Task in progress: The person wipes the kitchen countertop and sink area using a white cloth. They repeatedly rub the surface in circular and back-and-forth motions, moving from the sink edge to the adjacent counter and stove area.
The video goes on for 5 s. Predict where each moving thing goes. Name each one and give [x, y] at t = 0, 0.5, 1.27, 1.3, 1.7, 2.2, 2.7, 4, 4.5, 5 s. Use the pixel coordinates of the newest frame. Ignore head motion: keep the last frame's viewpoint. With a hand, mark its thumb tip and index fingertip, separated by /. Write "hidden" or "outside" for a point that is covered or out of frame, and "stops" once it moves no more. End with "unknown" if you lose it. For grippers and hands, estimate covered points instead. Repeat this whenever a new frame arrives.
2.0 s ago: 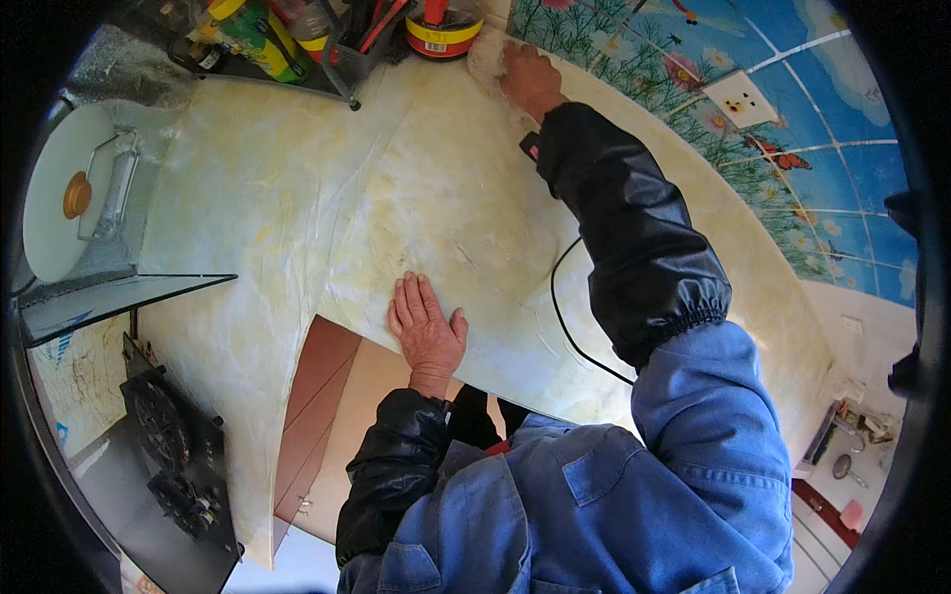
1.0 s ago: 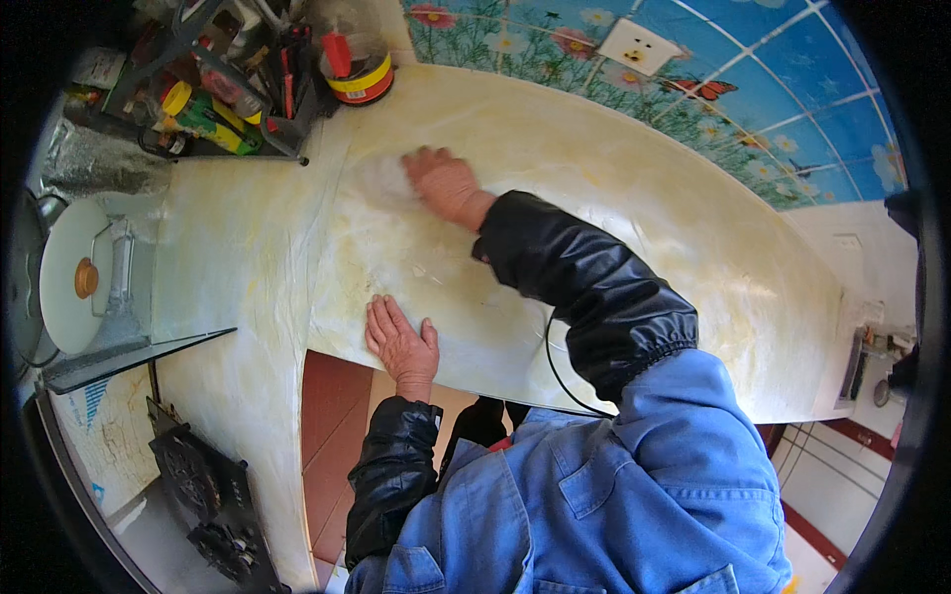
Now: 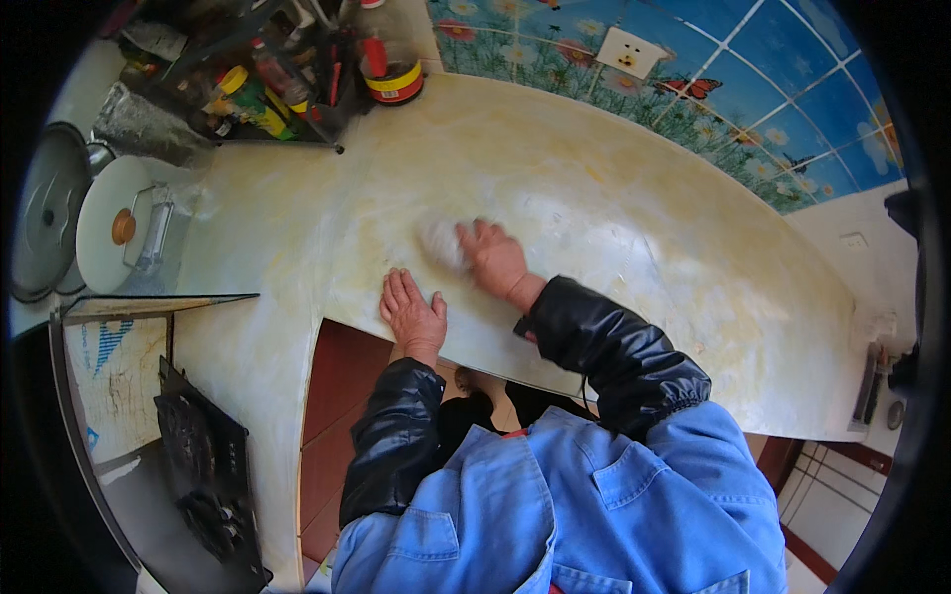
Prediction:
fluffy white cloth: [444, 242] [547, 180] [469, 231] [463, 232] [378, 309] [599, 323] [648, 363] [299, 280] [268, 307] [252, 284]
hinged metal splash guard panel: [149, 304] [149, 304] [149, 304] [149, 304] [149, 304] [149, 304] [149, 304] [149, 304] [137, 307] [132, 352]
left hand: [437, 296]/[404, 271] [419, 323]/[390, 297] [302, 360]/[276, 350] [303, 360]/[276, 349] [299, 361]/[275, 349] [292, 358]/[270, 347] [290, 357]/[269, 347] [309, 360]/[280, 349] stops
right hand: [483, 259]/[469, 227] [547, 190]/[561, 161] [475, 258]/[479, 217] [472, 258]/[477, 217] [415, 326]/[397, 295] [597, 352]/[623, 320] [641, 382]/[671, 360] [299, 273]/[293, 265] [263, 310]/[257, 295] [258, 279]/[246, 287]

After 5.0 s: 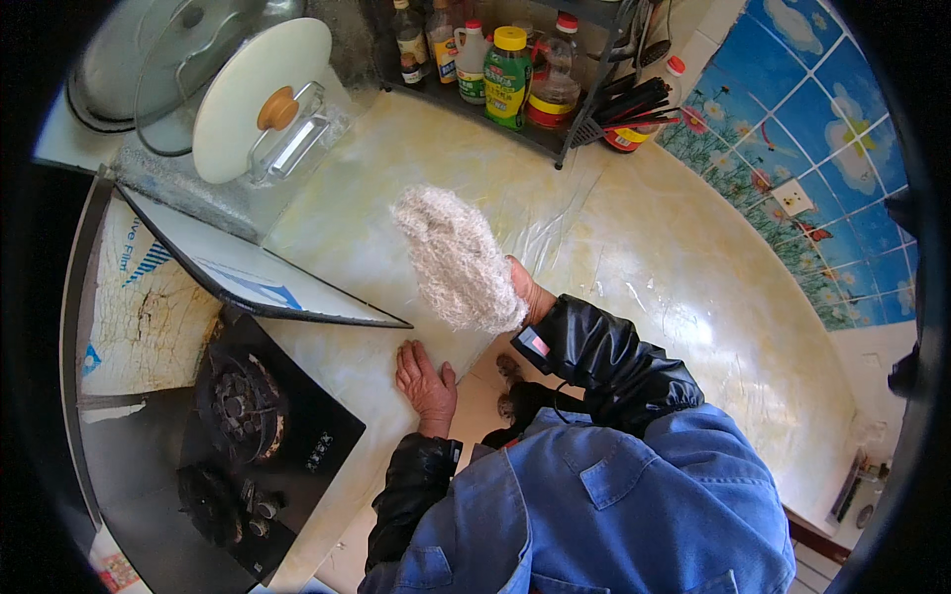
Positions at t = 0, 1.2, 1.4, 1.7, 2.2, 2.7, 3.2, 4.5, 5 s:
fluffy white cloth: [456, 260] [414, 126] [377, 130] [321, 191] [309, 260] [345, 223] [395, 294] [513, 266] [514, 296]
left hand: [446, 366]/[416, 342] [416, 385]/[410, 395] [417, 389]/[408, 391] [419, 389]/[412, 390] [419, 382]/[409, 387] [416, 373]/[383, 361] [408, 377]/[372, 356] [407, 359]/[372, 344] [415, 355]/[376, 339]
right hand: [471, 258]/[443, 261] [420, 125]/[424, 117] [387, 136]/[389, 128] [328, 193]/[327, 186] [323, 255]/[315, 251] [365, 228]/[357, 216] [419, 292]/[403, 282] [532, 284]/[521, 255] [534, 305]/[528, 275]

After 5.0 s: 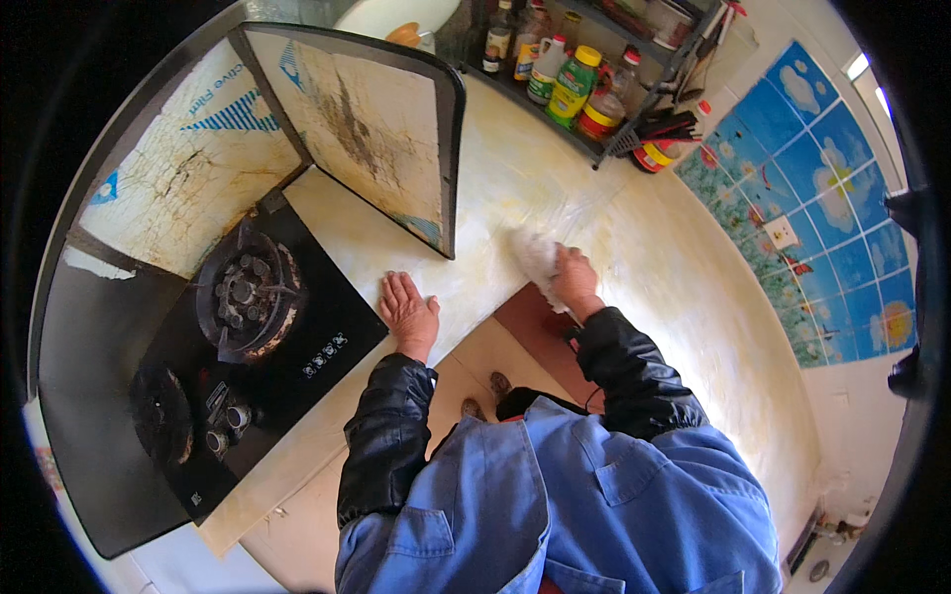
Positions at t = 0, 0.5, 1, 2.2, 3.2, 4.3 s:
fluffy white cloth: [539, 263] [556, 252] [465, 282] [329, 218] [504, 291] [448, 275]
hinged metal splash guard panel: [364, 126] [372, 114] [394, 114] [394, 114] [394, 114] [307, 156]
left hand: [435, 298]/[403, 272] [483, 258]/[444, 228] [446, 345]/[434, 315] [422, 370]/[407, 358] [406, 364]/[385, 344] [397, 366]/[379, 343]
right hand: [555, 274]/[556, 246] [571, 275]/[575, 245] [489, 299]/[480, 264] [336, 215]/[316, 204] [516, 298]/[502, 279] [464, 269]/[445, 262]

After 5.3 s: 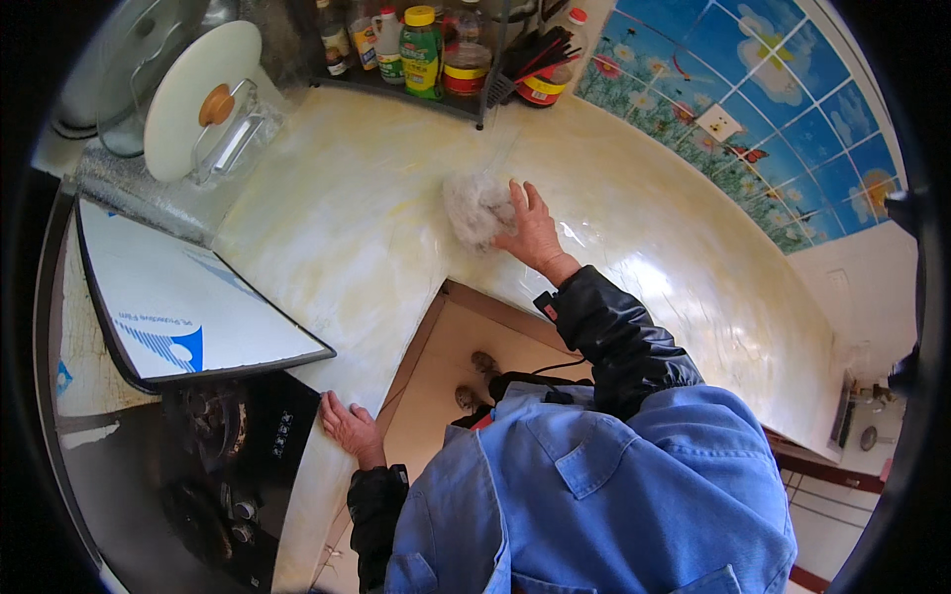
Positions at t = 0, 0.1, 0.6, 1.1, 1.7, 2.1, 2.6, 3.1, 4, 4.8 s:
fluffy white cloth: [478, 208] [476, 209] [500, 197] [505, 278] [591, 291] [624, 310] [659, 296] [645, 293] [617, 283] [632, 281]
left hand: [353, 406]/[329, 391] [352, 406]/[328, 392] [352, 405]/[328, 391] [417, 368]/[396, 346] [590, 296]/[573, 261] [615, 268]/[611, 264] [635, 288]/[621, 259] [623, 258]/[623, 258] [555, 260]/[557, 232] [602, 246]/[599, 235]
right hand: [495, 242]/[509, 183] [495, 242]/[504, 190] [534, 191]/[526, 178] [549, 271]/[532, 259] [627, 294]/[626, 272] [671, 298]/[660, 292] [684, 291]/[671, 284] [696, 286]/[685, 281] [672, 311]/[676, 307] [681, 284]/[678, 285]

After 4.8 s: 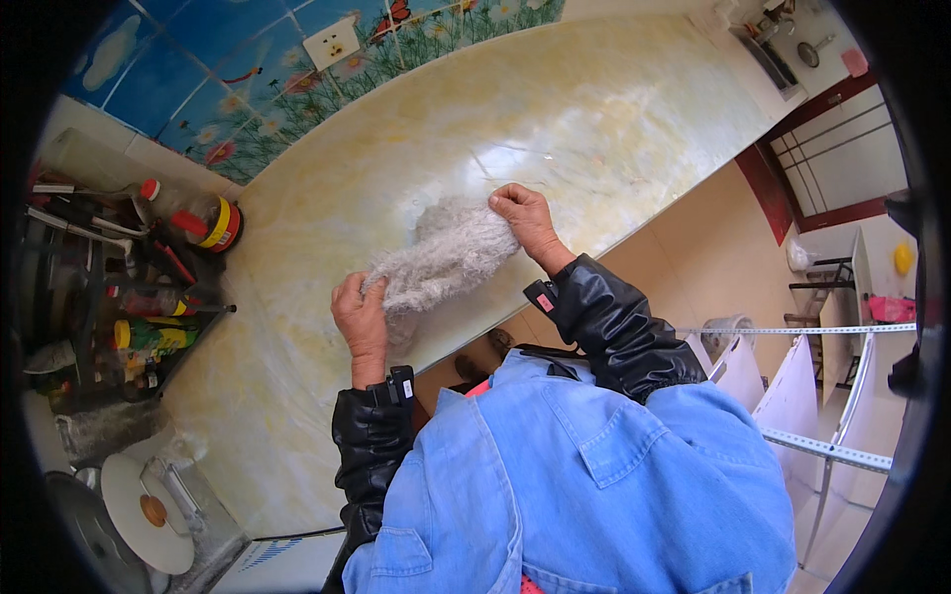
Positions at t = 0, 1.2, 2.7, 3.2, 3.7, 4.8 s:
fluffy white cloth: [443, 261] [376, 290] [397, 298] [429, 259] [457, 246] [507, 235]
left hand: [381, 282]/[368, 278] [367, 318]/[367, 285] [416, 321]/[415, 286] [450, 271]/[445, 236] [376, 289]/[351, 268] [401, 301]/[357, 277]
right hand: [489, 199]/[488, 201] [403, 275]/[385, 262] [533, 258]/[535, 234] [530, 261]/[533, 235] [495, 238]/[498, 204] [522, 226]/[510, 214]

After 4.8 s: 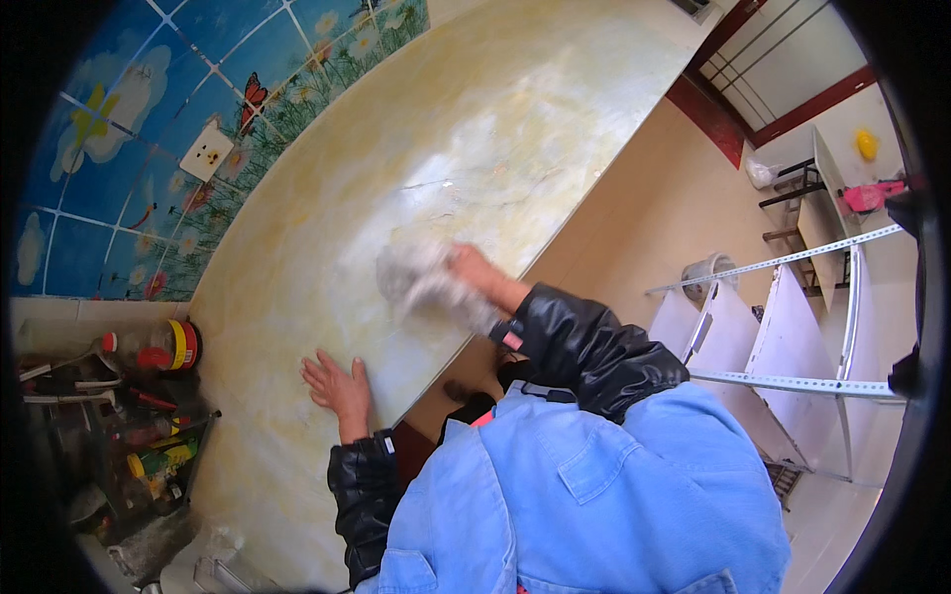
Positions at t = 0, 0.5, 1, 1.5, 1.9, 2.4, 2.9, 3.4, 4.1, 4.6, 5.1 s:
fluffy white cloth: [426, 281] [482, 221] [501, 175] [486, 185] [477, 214] [456, 236] [503, 146] [514, 194] [522, 185] [551, 146] [595, 121]
right hand: [440, 266]/[425, 257] [483, 224]/[489, 188] [502, 192]/[507, 153] [480, 210]/[478, 162] [493, 228]/[475, 198] [458, 258]/[448, 236] [495, 165]/[502, 151] [514, 216]/[511, 194] [526, 211]/[516, 179] [553, 187]/[544, 144] [582, 139]/[584, 119]

